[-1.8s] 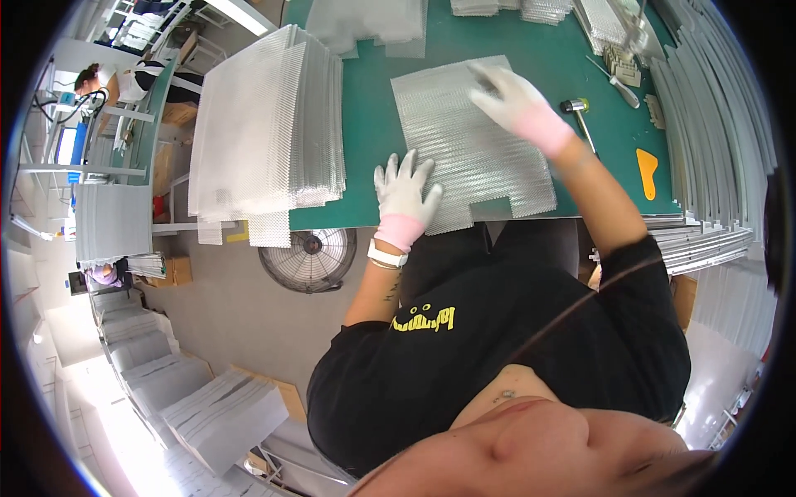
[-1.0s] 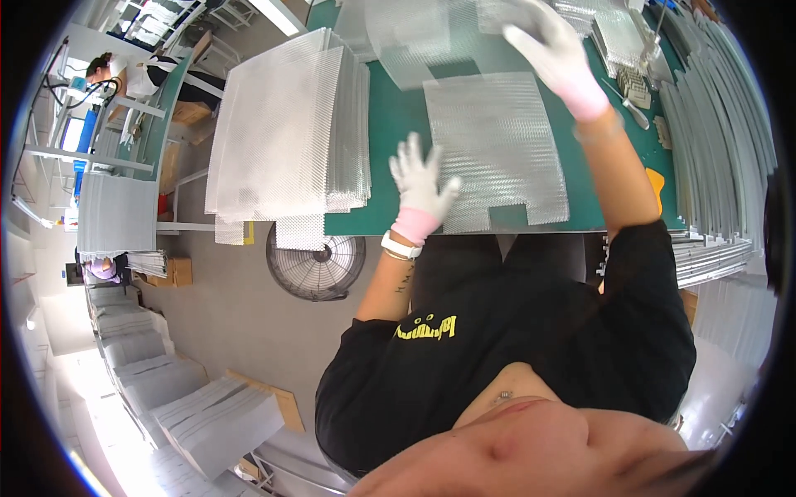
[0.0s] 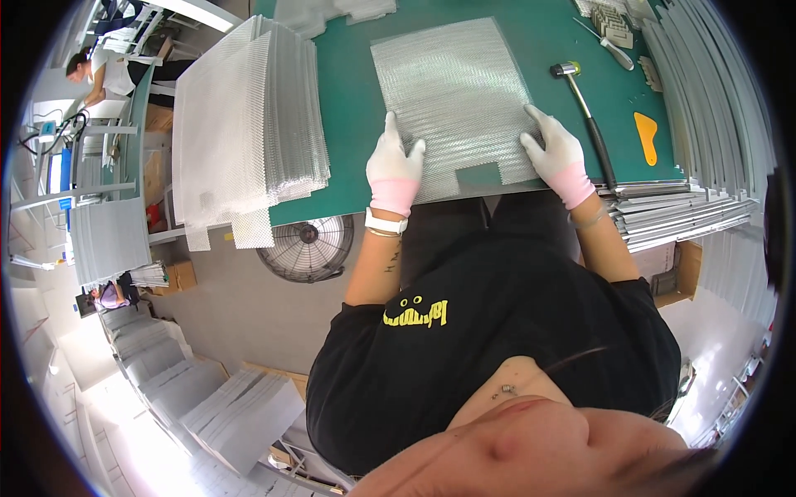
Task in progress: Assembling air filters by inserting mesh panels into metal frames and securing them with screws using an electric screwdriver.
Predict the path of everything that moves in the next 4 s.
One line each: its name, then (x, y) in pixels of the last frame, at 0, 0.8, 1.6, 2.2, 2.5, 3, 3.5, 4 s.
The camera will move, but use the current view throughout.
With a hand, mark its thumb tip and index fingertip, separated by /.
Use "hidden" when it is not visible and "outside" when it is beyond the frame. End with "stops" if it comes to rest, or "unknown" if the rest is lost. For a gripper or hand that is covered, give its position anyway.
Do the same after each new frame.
coarse silver mesh sheet: hidden hidden outside outside outside outside hidden (385, 37)
left hand: (422, 142)/(386, 113) (416, 144)/(404, 115) (408, 180)/(394, 137) (403, 192)/(391, 154) (400, 199)/(383, 164) (407, 194)/(390, 158) (428, 181)/(416, 142) (414, 152)/(389, 118)
right hand: (526, 135)/(530, 106) (554, 62)/(556, 52) outside outside outside outside outside (540, 157)/(585, 91)

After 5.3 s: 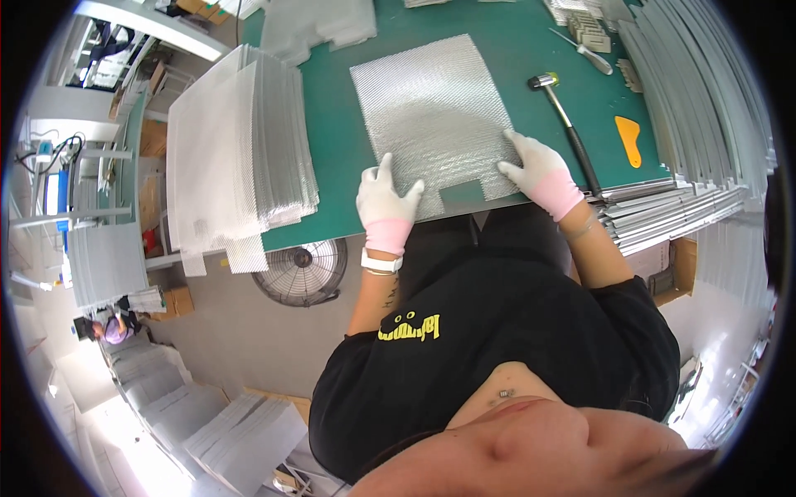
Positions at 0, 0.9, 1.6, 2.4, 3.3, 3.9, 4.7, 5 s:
notched layered metal mesh panel: (434, 122) (434, 122) (444, 129) (440, 145) stops
coarse silver mesh sheet: (434, 119) (441, 127) (444, 130) (439, 147) stops
grey-green plastic latch: (629, 75) hidden (458, 235) (468, 232) (469, 236) (463, 246) (467, 234) (469, 235)
left hand: (421, 184)/(387, 154) (425, 196)/(407, 162) (422, 210)/(435, 220) (431, 228)/(439, 224) (433, 230)/(446, 223) stops
right hand: (504, 164)/(511, 131) (628, 62)/(628, 65) (463, 236)/(459, 231) (476, 229)/(463, 227) (474, 234)/(471, 234) (468, 246)/(463, 242) (472, 232)/(465, 230) (474, 232)/(469, 229)

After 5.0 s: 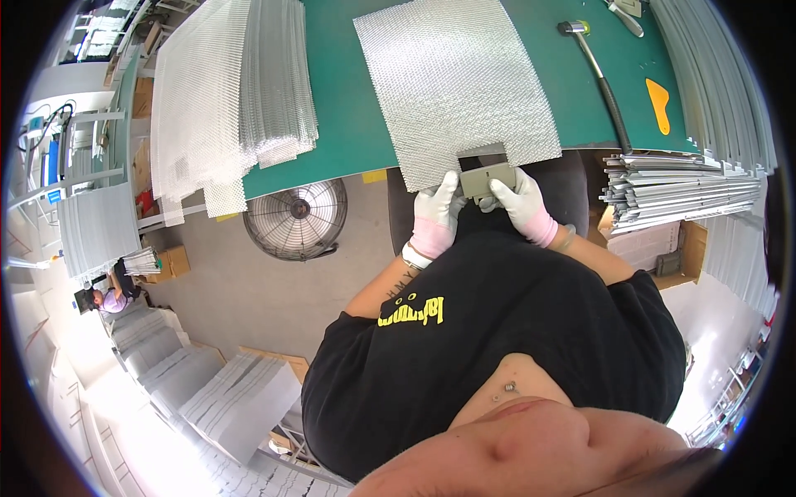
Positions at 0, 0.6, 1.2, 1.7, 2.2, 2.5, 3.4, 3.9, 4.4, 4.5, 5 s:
notched layered metal mesh panel: (456, 86) (456, 85) (456, 87) (467, 84) (481, 106) (491, 117) (474, 50) (474, 50) (474, 50) (474, 50) (473, 70)
coarse silver mesh sheet: (456, 86) (456, 85) (456, 87) (467, 84) (481, 106) (491, 117) (474, 50) (474, 50) (474, 50) (474, 50) hidden
grey-green plastic latch: (488, 180) (486, 174) (485, 176) (512, 168) (539, 172) (542, 191) (487, 112) (487, 112) (487, 112) (487, 112) (461, 136)
aluminium frame strip: hidden hidden hidden hidden hidden hidden (666, 177) (532, 198) (516, 276) (519, 269) (497, 258)
left hand: (449, 173)/(464, 172) (462, 173)/(473, 173) (464, 177)/(484, 176) (500, 134)/(512, 92) (524, 155)/(533, 118) (528, 172)/(539, 135) (525, 227)/(536, 211) (284, 240)/(344, 223) (367, 137)/(410, 152) (395, 134)/(425, 138) (508, 150)/(525, 144)
right hand: (492, 179)/(485, 177) (487, 179)/(481, 180) (514, 159)/(510, 169) (522, 162)/(504, 165) (544, 158)/(533, 155) (550, 167)/(542, 161) (594, 182)/(590, 175) (667, 183)/(645, 165) (709, 58)/(686, 39) (630, 18)/(612, 15) (562, 145)/(563, 114)

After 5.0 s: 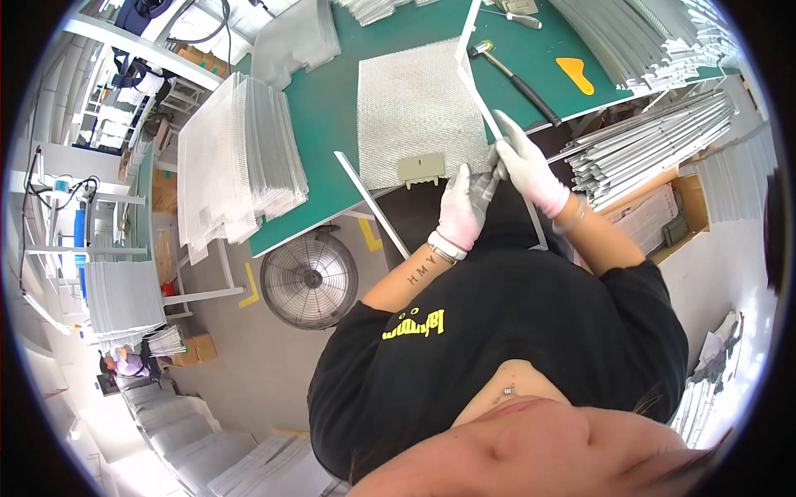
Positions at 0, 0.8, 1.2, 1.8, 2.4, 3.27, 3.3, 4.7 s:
notched layered metal mesh panel: (418, 114) (402, 78) (400, 80) (398, 81) (408, 68) outside outside (407, 75)
grey-green plastic latch: (420, 168) (412, 118) (412, 117) (420, 113) (426, 105) (351, 22) (354, 18) (422, 125)
aluminium frame strip: (479, 261) (471, 260) (474, 260) (489, 262) (485, 261) (416, 149) (415, 140) (419, 127)
left hand: (458, 165)/(474, 158) (463, 93)/(469, 91) (462, 92)/(467, 88) (346, 144)/(352, 139) (366, 134)/(352, 120) (260, 84)/(255, 82) (267, 76)/(263, 77) (344, 110)/(333, 100)
right hand: (498, 142)/(493, 119) (505, 155)/(499, 129) (500, 146)/(492, 119) (469, 90)/(470, 90) (478, 86)/(477, 84) outside outside (477, 47)/(469, 33)

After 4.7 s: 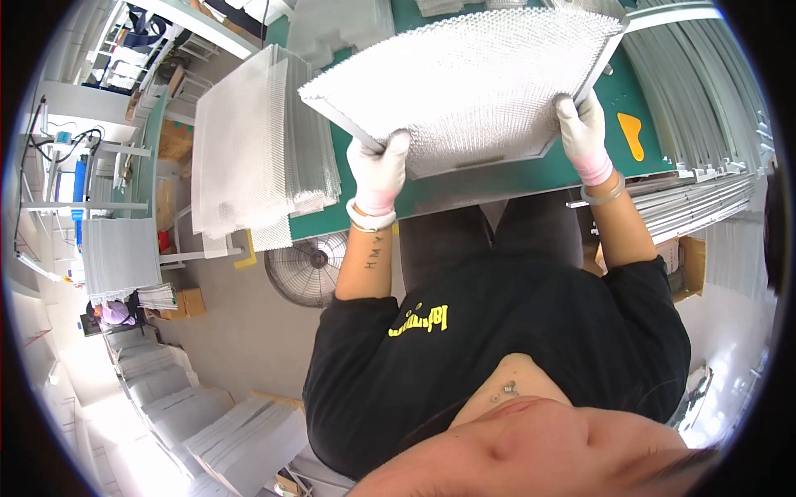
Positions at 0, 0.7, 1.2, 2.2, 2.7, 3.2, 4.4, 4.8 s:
notched layered metal mesh panel: (470, 94) (513, 248) (523, 233) (511, 253) (506, 259) (518, 232) (482, 94) (473, 90)
grey-green plastic latch: (480, 162) (479, 158) (491, 151) (480, 163) (487, 158) (496, 152) (483, 134) (484, 143)
aluminium frame strip: (480, 168) (473, 148) (489, 142) (477, 154) (480, 151) (497, 141) (483, 140) (485, 148)
left hand: (404, 132)/(391, 113) (434, 263)/(482, 221) (431, 205)/(463, 188) (409, 194)/(429, 180) (504, 183)/(511, 160) (454, 172)/(463, 166) (360, 124)/(353, 111) (361, 115)/(353, 120)
right hand: (557, 95)/(552, 74) (646, 271)/(639, 262) (651, 255)/(640, 243) (622, 275)/(644, 251) (612, 290)/(634, 269) (610, 250)/(622, 248) (598, 49)/(593, 34) (576, 49)/outside

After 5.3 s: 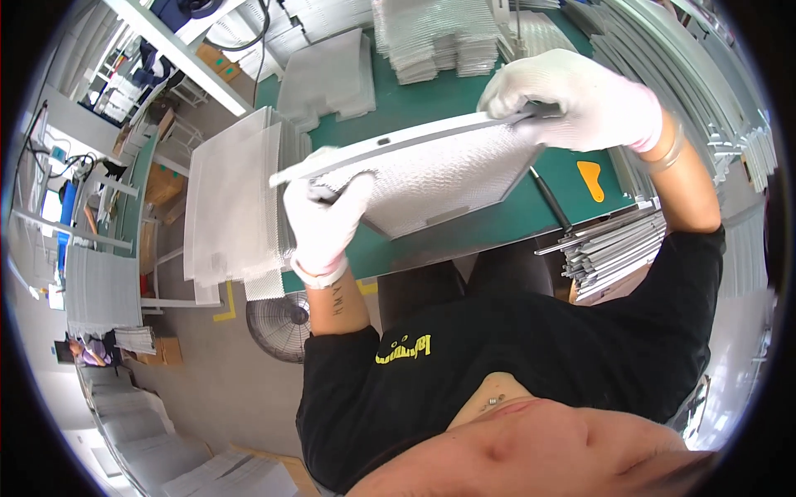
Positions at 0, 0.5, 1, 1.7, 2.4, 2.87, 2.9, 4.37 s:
notched layered metal mesh panel: (438, 176) (417, 185) (418, 171) (416, 176) (432, 171) (432, 158) (433, 159) (438, 134)
grey-green plastic latch: (446, 215) (432, 226) (425, 228) (426, 228) (387, 181) (366, 158) (365, 159) (374, 129)
aluminium frame strip: (448, 220) (431, 233) (426, 233) (425, 233) (355, 185) (352, 156) (350, 156) (362, 126)
black-handled mallet: (540, 181) (540, 181) (540, 181) (540, 181) (554, 182) (704, 152) (693, 158) (561, 174)
suspended electric screwdriver: hidden outside outside outside hidden hidden hidden (590, 45)
left hand: (367, 175)/(352, 156) (357, 166)/(308, 147) (342, 150)/(310, 142) (338, 153)/(314, 142) (546, 162)/(567, 149) (563, 162)/(541, 144) (561, 160)/(540, 144) (552, 133)/(548, 132)
right hand: (524, 129)/(471, 103) (463, 135)/(411, 129) (459, 118)/(399, 109) (459, 124)/(405, 109) (561, 200)/(561, 179) (673, 209)/(687, 160) (661, 212)/(672, 165) outside

